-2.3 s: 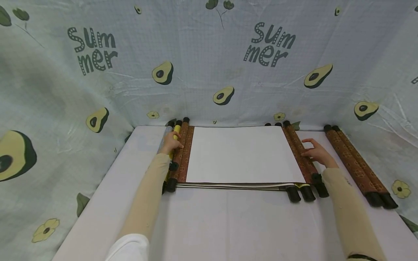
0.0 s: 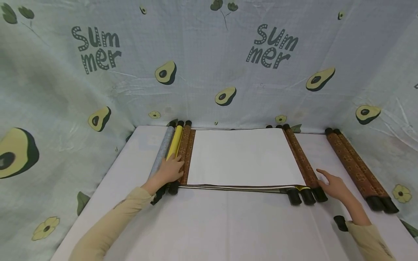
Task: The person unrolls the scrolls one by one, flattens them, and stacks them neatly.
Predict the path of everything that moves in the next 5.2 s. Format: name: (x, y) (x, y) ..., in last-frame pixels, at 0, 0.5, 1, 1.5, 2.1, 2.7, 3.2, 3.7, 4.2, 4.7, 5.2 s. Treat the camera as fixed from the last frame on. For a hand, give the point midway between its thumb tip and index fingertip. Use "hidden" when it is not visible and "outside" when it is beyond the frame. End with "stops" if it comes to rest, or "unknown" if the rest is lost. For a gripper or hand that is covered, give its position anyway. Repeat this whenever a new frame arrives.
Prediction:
brown patterned scroll with white paper: (358, 167) (358, 167) (358, 167) (358, 167) (357, 168) (357, 167) (354, 167) (350, 167) (342, 165) (328, 157) (307, 155)
left hand: (181, 167) (185, 174) (190, 183) (202, 194) (210, 199) (208, 199) (208, 199) (206, 199) stops
right hand: (315, 176) (332, 179) (347, 180) (357, 180) (359, 178) (358, 178) (352, 177) (352, 182) (346, 182) (332, 176) (315, 176)

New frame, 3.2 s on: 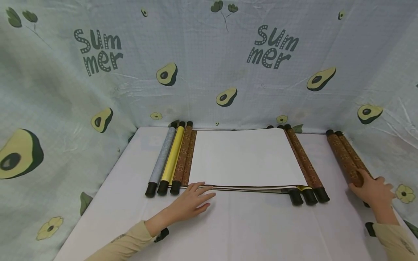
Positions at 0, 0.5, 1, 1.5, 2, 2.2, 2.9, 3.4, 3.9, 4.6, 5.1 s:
brown patterned scroll with white paper: (356, 167) (352, 167) (344, 165) (330, 157) (309, 155) (299, 156) (269, 160) (248, 168) (238, 170) (233, 173) (234, 174)
right hand: (355, 177) (354, 182) (348, 182) (334, 176) (317, 176) (308, 177) (279, 181) (258, 187) (248, 189) (240, 192) (240, 195)

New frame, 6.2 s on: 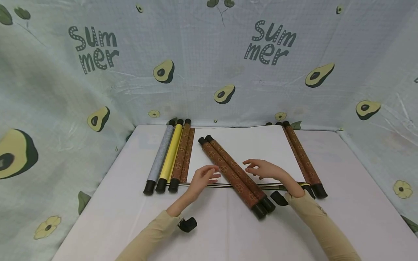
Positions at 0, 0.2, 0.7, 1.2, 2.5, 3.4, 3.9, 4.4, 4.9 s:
left hand: (214, 169) (210, 165) (209, 163) (208, 164) (212, 157) (219, 156) stops
right hand: (242, 166) (241, 162) (235, 157) (234, 157) (233, 160) (228, 161) (229, 160) (233, 160) (236, 159)

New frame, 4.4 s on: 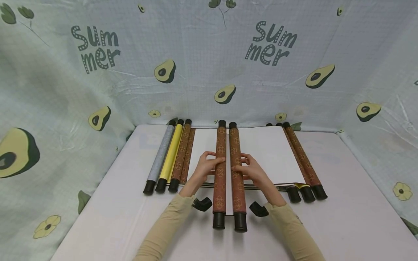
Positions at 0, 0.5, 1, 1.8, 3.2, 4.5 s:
right hand: (234, 160) (237, 159) (241, 156) (237, 160) (243, 162) (243, 163)

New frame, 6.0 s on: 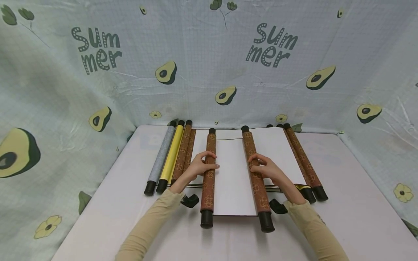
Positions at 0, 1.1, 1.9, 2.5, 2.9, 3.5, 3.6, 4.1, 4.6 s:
left hand: (215, 162) (212, 161) (210, 162) (207, 163) (205, 165) (204, 163) stops
right hand: (246, 165) (250, 166) (250, 166) (253, 167) (254, 167) (256, 167) (256, 167) (258, 165) (259, 166)

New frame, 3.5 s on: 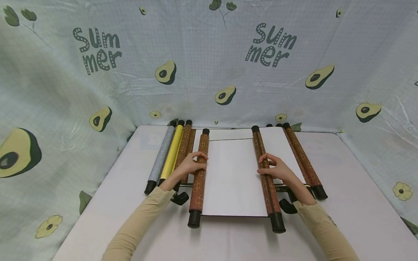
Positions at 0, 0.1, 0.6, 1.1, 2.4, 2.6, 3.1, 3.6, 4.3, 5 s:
right hand: (256, 166) (256, 166) (258, 164) (259, 165) (261, 169) (261, 168) (262, 167) (263, 169) (266, 169) (271, 166)

